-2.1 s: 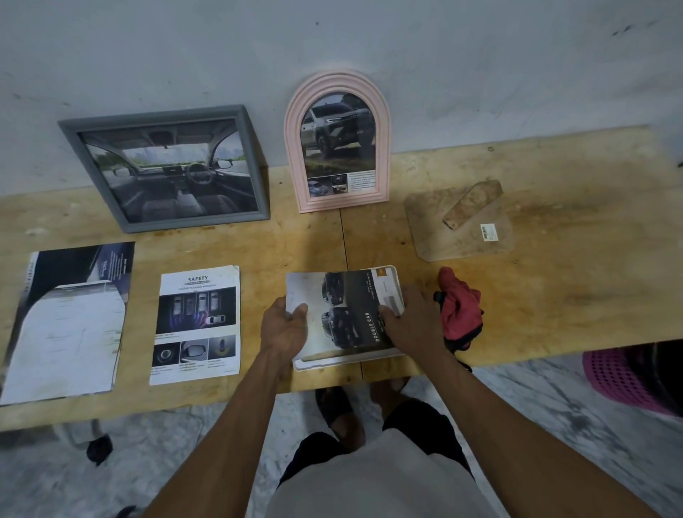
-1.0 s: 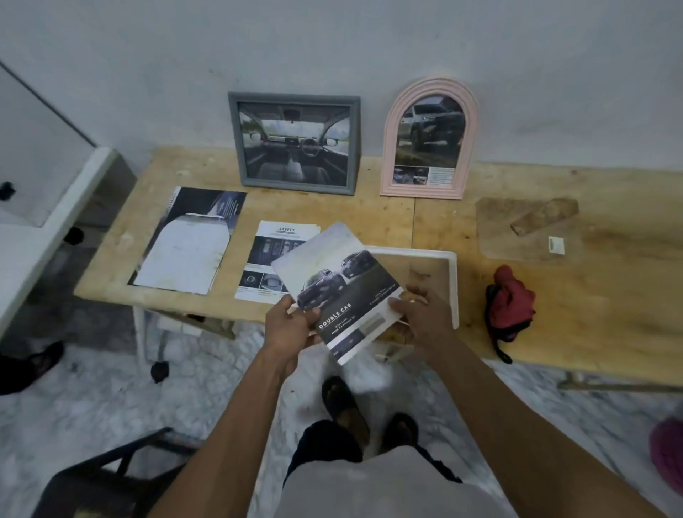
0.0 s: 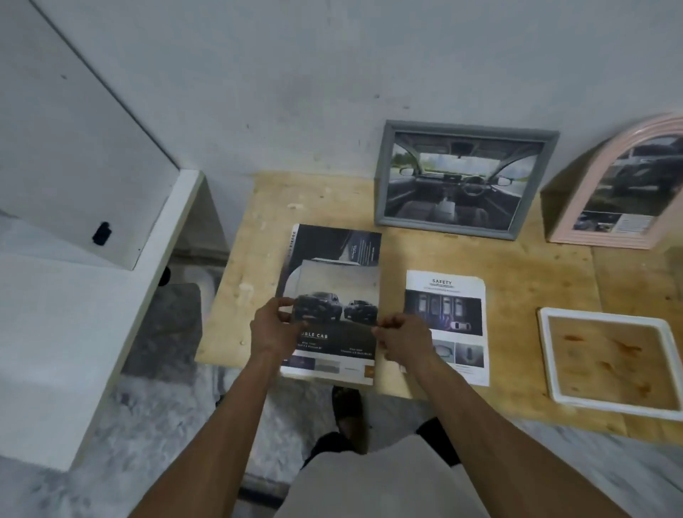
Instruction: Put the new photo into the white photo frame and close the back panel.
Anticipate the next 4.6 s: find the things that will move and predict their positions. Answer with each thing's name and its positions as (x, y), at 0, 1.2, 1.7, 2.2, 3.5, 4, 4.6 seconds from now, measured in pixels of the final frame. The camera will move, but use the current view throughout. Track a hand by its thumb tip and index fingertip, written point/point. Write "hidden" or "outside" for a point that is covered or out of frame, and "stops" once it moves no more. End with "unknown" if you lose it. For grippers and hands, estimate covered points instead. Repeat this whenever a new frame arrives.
yellow truck photo with Safety page on reverse: (447, 325) (444, 325) (448, 326) (449, 327) (641, 395) (621, 370) (603, 363)
left hand: (306, 325)/(296, 305) (395, 319)/(389, 316) (426, 321)/(406, 313) (436, 335)/(436, 325) (597, 393)/(575, 376) (588, 372)/(558, 346) (580, 376)/(552, 338)
right hand: (373, 331)/(377, 328) (473, 333)/(481, 319) (486, 338)/(492, 325) (494, 335)/(497, 332) outside outside (681, 393)/(678, 353)

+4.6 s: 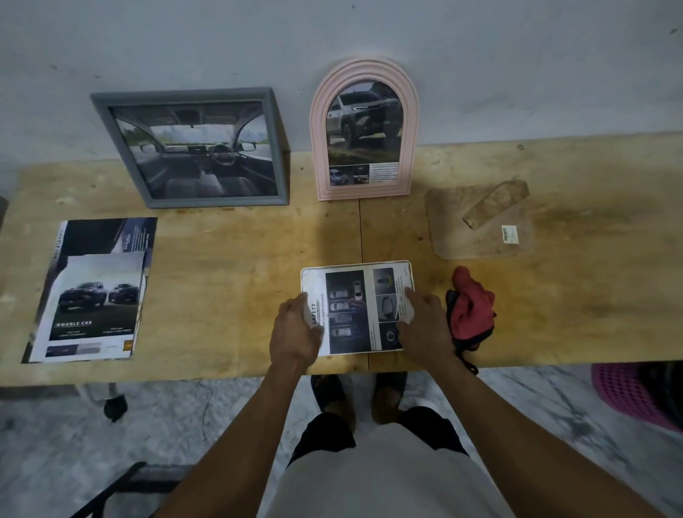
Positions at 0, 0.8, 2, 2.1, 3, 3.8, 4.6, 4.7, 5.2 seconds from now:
yellow truck photo with Safety page on reverse: (357, 310) (369, 307) (343, 299) (343, 299) (343, 299) (343, 299) hidden hidden hidden
brown back panel with stand: (479, 220) (479, 220) (482, 224) (480, 223) (375, 326) (387, 305) (358, 307) stops
left hand: (320, 328)/(304, 296) (361, 281)/(334, 257) (469, 219)/(437, 217) (465, 217)/(432, 213) (323, 313)/(317, 313) (308, 316)/(305, 310) (303, 310)/(305, 311) (306, 307)/(306, 311) (347, 320)/(306, 288)
right hand: (403, 326)/(411, 289) (442, 279)/(449, 258) (523, 201)/(529, 211) (517, 204)/(529, 213) (389, 311)/(421, 294) (401, 290)/(436, 275) (369, 293)/(410, 279) (369, 292)/(412, 276) (377, 311)/(392, 271)

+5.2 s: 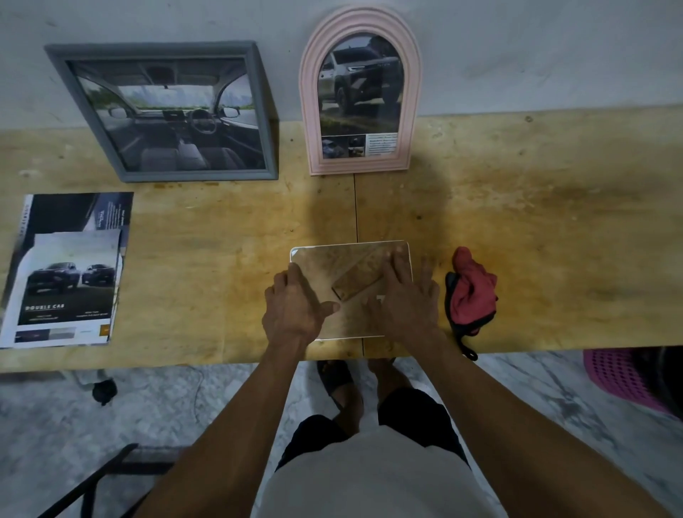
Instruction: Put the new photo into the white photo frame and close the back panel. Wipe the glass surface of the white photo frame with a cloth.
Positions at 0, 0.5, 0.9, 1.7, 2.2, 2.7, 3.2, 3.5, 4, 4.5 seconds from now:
yellow truck photo with Safety page on reverse: hidden hidden hidden hidden (356, 239) (360, 265) (362, 278) stops
white photo frame: (352, 290) (352, 290) (352, 290) (354, 285) (356, 238) (360, 267) (362, 280) stops
red cloth with black trim: (471, 294) (471, 294) (471, 294) (471, 294) (471, 294) (471, 294) (471, 294) (471, 294) (471, 294) (464, 278)
left hand: (341, 304)/(297, 269) (341, 311)/(298, 270) (332, 322)/(296, 270) (301, 288)/(300, 290) (282, 211)/(287, 231) (308, 273)/(322, 274) (320, 295)/(324, 289) (324, 299)/(325, 279) (321, 303)/(320, 278) (320, 302)/(318, 281)
right hand: (373, 294)/(390, 252) (386, 321)/(389, 258) (390, 325)/(389, 261) (370, 331)/(377, 275) (407, 233)/(403, 219) (414, 259)/(403, 260) (411, 278)/(398, 273) (406, 289)/(394, 290) (412, 288)/(407, 281) (455, 301)/(458, 269)

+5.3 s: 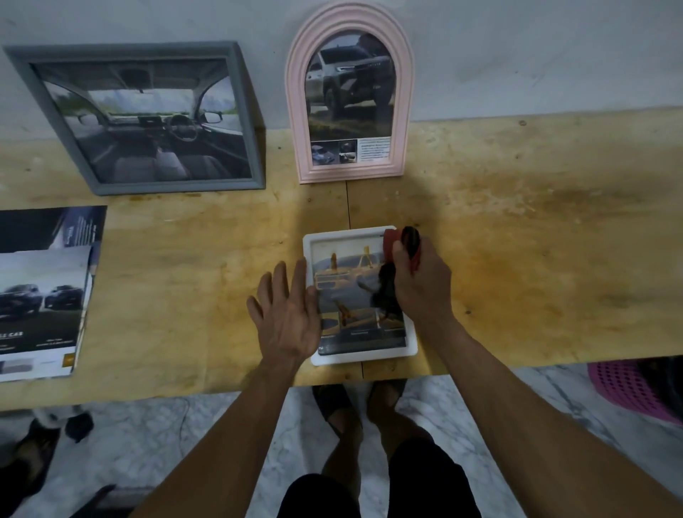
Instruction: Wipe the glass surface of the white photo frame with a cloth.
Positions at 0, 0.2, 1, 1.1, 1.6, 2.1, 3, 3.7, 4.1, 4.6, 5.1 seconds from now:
red cloth with black trim: (400, 260) (397, 259) (356, 247) (341, 250) (322, 315) (337, 252) (359, 254) (386, 266) (367, 245) (315, 255) (374, 266)
right hand: (400, 242)/(399, 248) (401, 252)/(409, 241) (360, 262)/(359, 241) (347, 262)/(345, 240) (338, 338)/(328, 320) (353, 273)/(340, 242) (366, 277)/(360, 238) (399, 276)/(388, 257) (360, 273)/(370, 235) (329, 282)/(316, 250) (391, 301)/(386, 273)

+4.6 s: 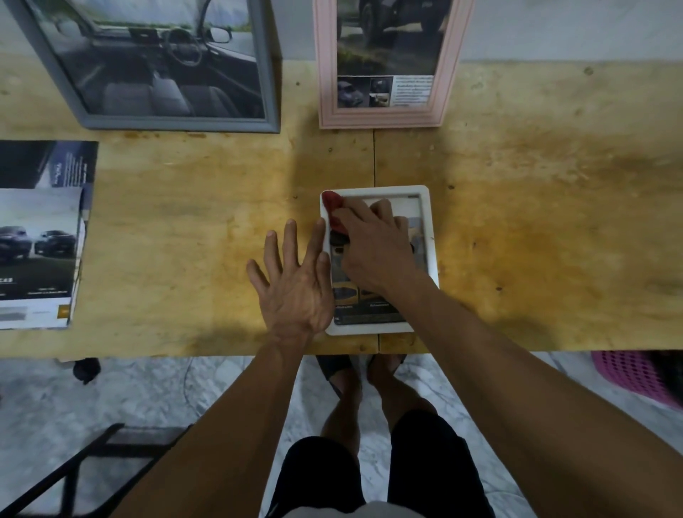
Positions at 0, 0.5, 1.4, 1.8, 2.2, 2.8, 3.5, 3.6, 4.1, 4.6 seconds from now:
red cloth with black trim: (335, 214) (400, 230) (386, 275) (346, 314) (407, 302) (506, 239) (517, 271) (513, 280) stops
left hand: (322, 252)/(316, 220) (320, 253)/(315, 221) (323, 253)/(317, 221) (322, 253)/(316, 220) (325, 252)/(318, 220) (328, 251)/(321, 220) (328, 251)/(311, 226) (330, 252)/(307, 236) (328, 265)/(331, 267) (333, 266)/(331, 265)
right hand: (348, 246)/(335, 208) (416, 271)/(412, 239) (394, 310)/(389, 280) (353, 344)/(354, 319) (431, 318)/(427, 308) (523, 263)/(521, 230) (470, 292)/(476, 264) (459, 282)/(456, 262) (434, 278)/(428, 263) (439, 271)/(446, 241)

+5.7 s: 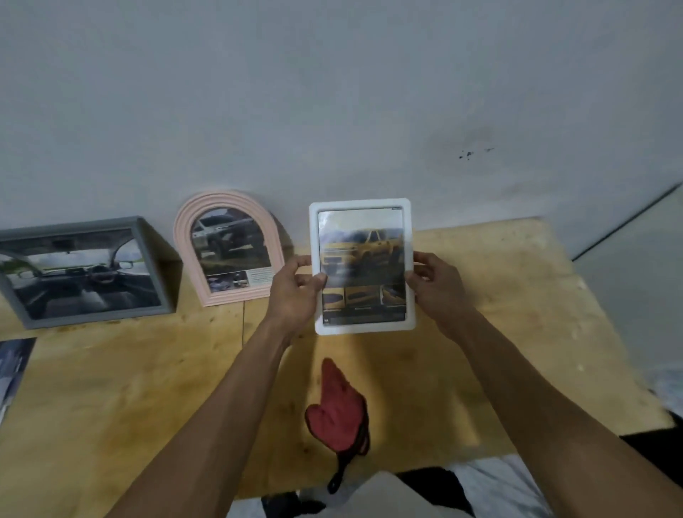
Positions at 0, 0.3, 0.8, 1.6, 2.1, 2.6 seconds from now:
yellow truck photo with Safety page on reverse: (362, 266) (370, 242) (365, 227) (364, 228) (365, 229) (358, 238)
white photo frame: (362, 266) (370, 242) (365, 226) (364, 227) (365, 229) (358, 238)
left hand: (322, 274)/(319, 260) (333, 254)/(327, 246) (331, 239)/(326, 233) (330, 243)/(322, 237) (336, 247)/(311, 238) (276, 353)/(259, 335)
right hand: (409, 273)/(408, 254) (407, 249)/(406, 235) (399, 236)/(400, 227) (395, 238)/(396, 229) (392, 243)/(403, 224) (432, 352)/(448, 329)

